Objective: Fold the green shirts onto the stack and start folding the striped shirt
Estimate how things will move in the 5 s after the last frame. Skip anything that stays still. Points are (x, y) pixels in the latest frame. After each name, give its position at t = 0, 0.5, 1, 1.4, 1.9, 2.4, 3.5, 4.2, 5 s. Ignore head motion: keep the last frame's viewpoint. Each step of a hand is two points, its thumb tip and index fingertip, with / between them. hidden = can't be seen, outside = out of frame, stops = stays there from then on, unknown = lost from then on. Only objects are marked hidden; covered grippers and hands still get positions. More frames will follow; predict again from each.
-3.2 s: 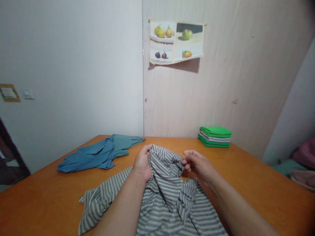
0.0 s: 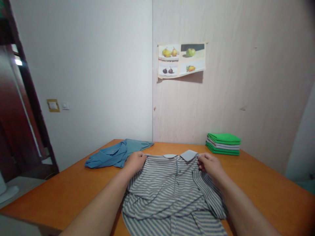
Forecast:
gray striped polo shirt: (172, 199) (170, 188) (170, 186) (171, 186) (173, 185) (174, 189) (175, 199) (181, 224) (177, 201)
left hand: (148, 158)/(145, 162) (149, 146)/(147, 147) unknown
right hand: (198, 157)/(199, 161) (201, 151)/(200, 147) (195, 161)/(196, 166) (189, 182)/(188, 173) (197, 168)/(198, 165) (196, 170)/(196, 165) (236, 210)/(242, 223) outside/(256, 226) (222, 188)/(221, 190)

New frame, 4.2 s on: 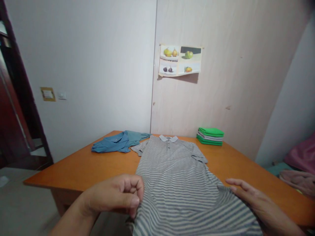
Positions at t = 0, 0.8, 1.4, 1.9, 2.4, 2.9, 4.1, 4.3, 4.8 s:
gray striped polo shirt: (177, 180) (172, 176) (169, 172) (174, 173) (180, 176) (176, 177) stops
left hand: (141, 200)/(139, 200) (140, 157)/(139, 158) (142, 149)/(139, 150) (142, 149)/(140, 151) (143, 151)/(140, 152) (142, 153)/(140, 153) (152, 158)/(145, 165) (153, 156)/(151, 161) (147, 164)/(145, 161)
right hand: (230, 187)/(224, 184) (206, 166)/(205, 168) (199, 157)/(200, 160) unknown

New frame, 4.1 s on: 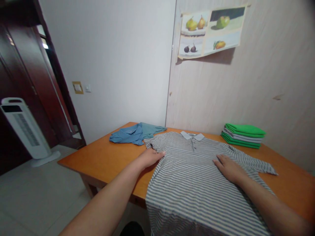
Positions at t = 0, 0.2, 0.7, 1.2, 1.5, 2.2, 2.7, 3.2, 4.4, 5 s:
gray striped polo shirt: (194, 180) (194, 180) (194, 180) (193, 181) (190, 181) (186, 183) (189, 181) (186, 177) (188, 173) (187, 174)
left hand: (165, 155)/(158, 161) (166, 153)/(164, 158) (159, 161)/(157, 157) (154, 167)/(152, 155) (148, 165)/(148, 157) (145, 162)/(142, 164) (168, 162)/(165, 157) (167, 142)/(165, 144) unknown
right hand: (214, 161)/(217, 157) (214, 161)/(217, 157) (214, 161)/(217, 156) (214, 161)/(217, 156) (214, 161)/(216, 156) (219, 165)/(218, 165) (222, 159)/(226, 159) (211, 155)/(215, 153) stops

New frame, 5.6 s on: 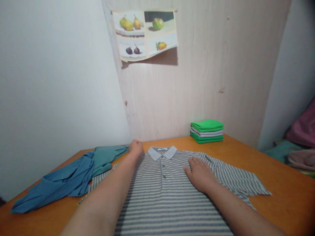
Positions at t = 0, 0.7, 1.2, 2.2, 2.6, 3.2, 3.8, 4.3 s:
gray striped polo shirt: (166, 206) (163, 207) (163, 209) (167, 211) (170, 211) (172, 211) (173, 212) (175, 212)
left hand: (142, 142)/(141, 143) (133, 152)/(134, 153) (127, 160)/(127, 160) (172, 157)/(169, 151) (176, 163)/(168, 154) stops

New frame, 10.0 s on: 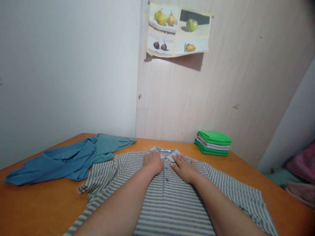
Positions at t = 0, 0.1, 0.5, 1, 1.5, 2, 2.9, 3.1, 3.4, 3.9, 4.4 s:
gray striped polo shirt: (165, 208) (165, 208) (165, 206) (166, 205) (165, 206) (163, 222) (166, 228) (165, 228) (165, 230) stops
left hand: (161, 159)/(160, 154) (162, 159)/(160, 154) (162, 159)/(159, 153) (161, 159)/(159, 153) (161, 159)/(159, 157) (148, 186)/(146, 176) (143, 201)/(136, 182) (143, 201)/(136, 182) unknown

